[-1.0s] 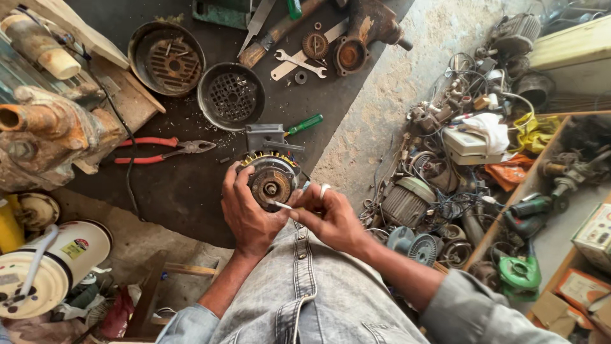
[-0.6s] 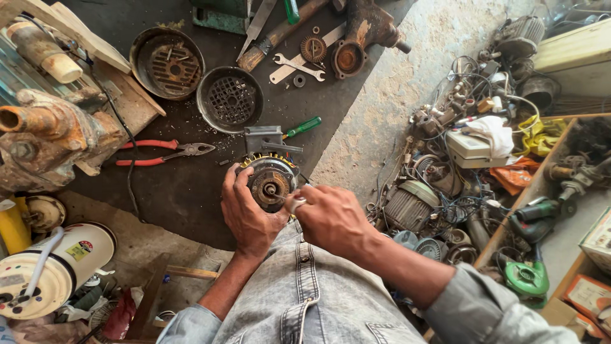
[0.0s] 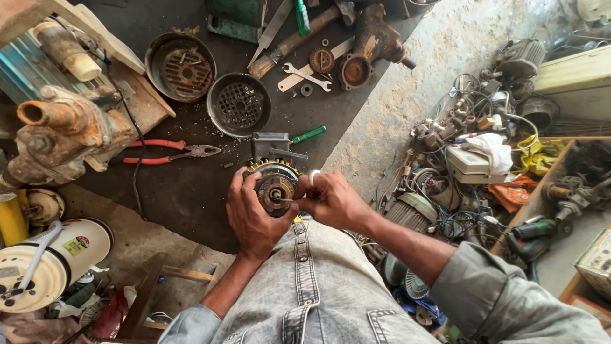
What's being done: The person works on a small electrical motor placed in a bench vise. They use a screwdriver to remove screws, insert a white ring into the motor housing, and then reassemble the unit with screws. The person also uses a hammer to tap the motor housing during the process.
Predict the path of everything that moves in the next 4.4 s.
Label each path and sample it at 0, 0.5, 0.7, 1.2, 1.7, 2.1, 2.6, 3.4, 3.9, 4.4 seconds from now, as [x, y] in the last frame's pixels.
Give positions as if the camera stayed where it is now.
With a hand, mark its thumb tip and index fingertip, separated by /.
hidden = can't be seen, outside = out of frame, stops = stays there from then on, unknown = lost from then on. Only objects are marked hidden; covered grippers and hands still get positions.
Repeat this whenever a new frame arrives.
small yellow-handled screwdriver: [298, 201] [286, 211] [303, 210] [294, 202] [300, 188] [327, 109] [285, 93] stops
large green-handled screwdriver: [302, 15] [302, 15] [302, 15] [302, 15] [302, 15] [302, 15] outside outside [171, 174] [170, 291]
left hand: [299, 201]/[255, 173] [298, 202]/[249, 173] [298, 198]/[250, 172] [296, 195]/[253, 168] [300, 195]/[253, 166] [300, 191]/[248, 164] [289, 199]/[225, 171] [265, 171]/[241, 154] [201, 202]/[191, 188] [200, 288]/[177, 284]
right hand: [294, 207]/[298, 201] [287, 214]/[292, 212] [302, 216]/[308, 212] [307, 199]/[292, 197] [301, 191]/[301, 189] [328, 115]/[320, 102] [286, 30]/outside [313, 39]/[317, 18] [335, 22]/outside outside

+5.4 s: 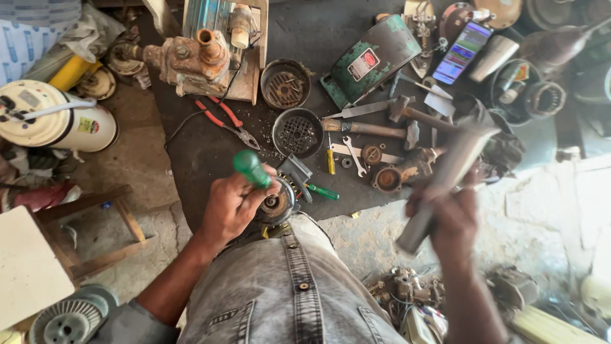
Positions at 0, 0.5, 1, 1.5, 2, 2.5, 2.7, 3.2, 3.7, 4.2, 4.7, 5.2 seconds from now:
large green-handled screwdriver: [254, 171] [272, 169] [288, 172] [266, 156] [284, 179] [292, 184] [295, 178] [293, 180] [271, 192] [269, 167] [267, 138] [387, 127]
shiny steel pipe: [447, 186] [385, 218] [535, 83] [385, 171] [349, 174] [294, 169] [445, 118] [391, 115] [380, 161] [382, 123] stops
left hand: [270, 187]/[272, 174] [279, 188]/[285, 171] [290, 187]/[290, 170] [277, 178]/[281, 161] [278, 194]/[290, 179] [288, 189]/[293, 175] [289, 188]/[297, 171] [290, 193]/[296, 176] [273, 220]/[267, 171] [283, 222]/[272, 177] [286, 223]/[273, 181] [286, 222]/[275, 174]
right hand: [438, 189]/[447, 161] [373, 236]/[390, 176] [359, 201]/[367, 149] [386, 195]/[412, 129] [351, 228]/[366, 164] [344, 195]/[348, 146] [376, 196]/[391, 138] [385, 163]/[417, 107] [362, 178]/[390, 156] [290, 208]/[277, 169] [241, 93]/[237, 83] [427, 97]/[425, 91]

